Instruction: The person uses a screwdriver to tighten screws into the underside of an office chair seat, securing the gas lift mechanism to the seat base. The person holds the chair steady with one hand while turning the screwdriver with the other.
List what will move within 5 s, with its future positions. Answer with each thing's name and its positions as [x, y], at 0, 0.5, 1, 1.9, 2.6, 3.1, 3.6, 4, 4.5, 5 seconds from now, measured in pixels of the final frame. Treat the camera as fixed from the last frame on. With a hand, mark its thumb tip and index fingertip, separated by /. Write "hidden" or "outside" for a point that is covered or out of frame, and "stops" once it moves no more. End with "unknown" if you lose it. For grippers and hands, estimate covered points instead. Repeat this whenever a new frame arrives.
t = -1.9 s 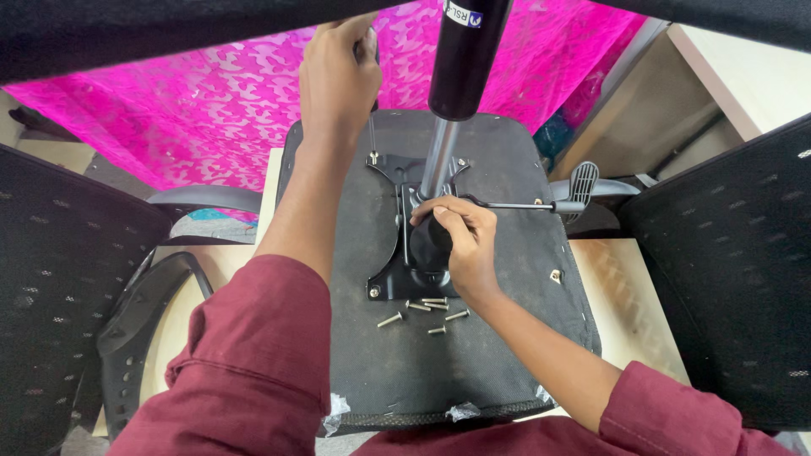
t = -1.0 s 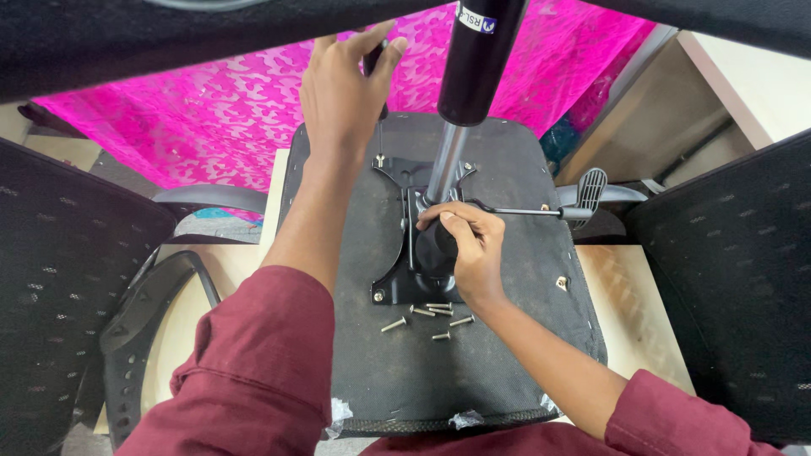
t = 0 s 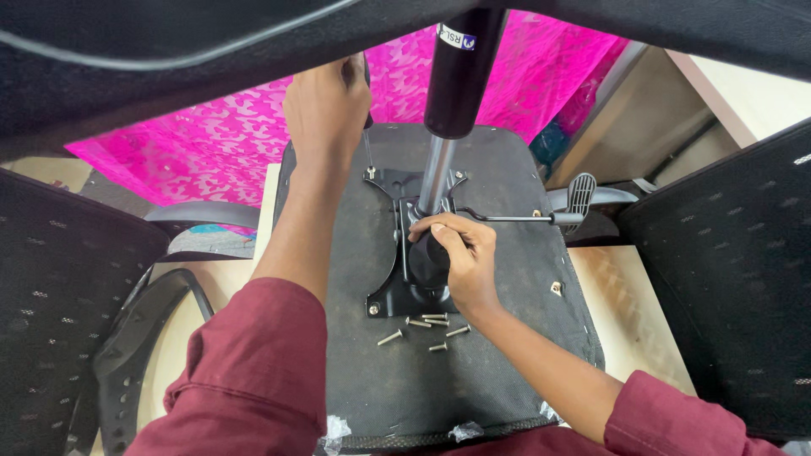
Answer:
left hand: [362, 49]/[355, 49] [369, 57]/[352, 57] [360, 57]/[348, 56] [357, 55]/[348, 49] [360, 53]/[350, 45] [366, 54]/[354, 48] [375, 67]/[358, 60] [373, 67]/[360, 60] [367, 62]/[353, 58] [362, 60]/[354, 54]

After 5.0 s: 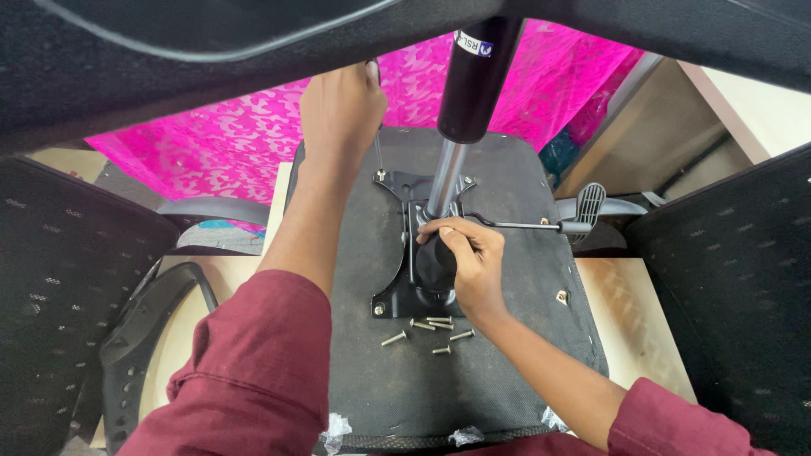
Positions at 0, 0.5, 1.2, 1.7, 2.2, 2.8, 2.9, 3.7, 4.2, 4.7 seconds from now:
left hand: [377, 64]/[368, 58] [384, 69]/[371, 62] [384, 69]/[367, 64] [389, 73]/[369, 62] [387, 70]/[369, 62] [396, 72]/[376, 61] [396, 72]/[376, 63] [385, 69]/[366, 61] [381, 65]/[363, 59] [389, 71]/[375, 57]

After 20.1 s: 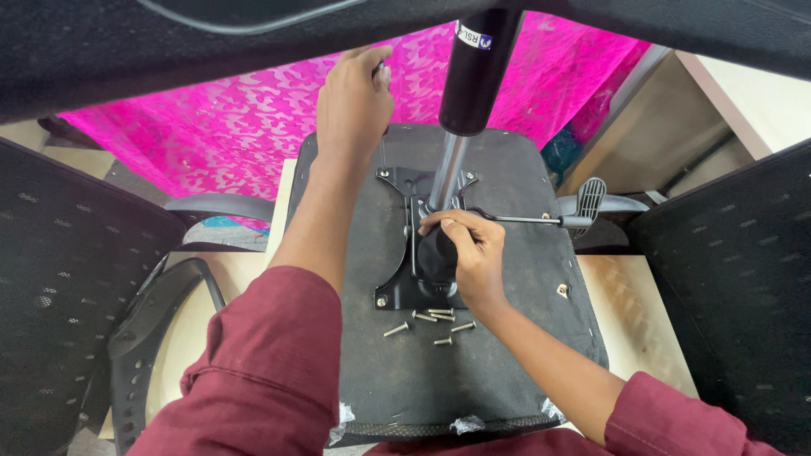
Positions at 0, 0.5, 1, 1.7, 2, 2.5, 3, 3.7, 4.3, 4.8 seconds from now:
left hand: [388, 69]/[383, 46] [395, 71]/[385, 54] [394, 73]/[381, 66] [391, 73]/[383, 53] [391, 71]/[394, 45] [385, 67]/[381, 47] [401, 73]/[394, 57] [394, 66]/[388, 46] [406, 70]/[396, 51] [410, 70]/[406, 50]

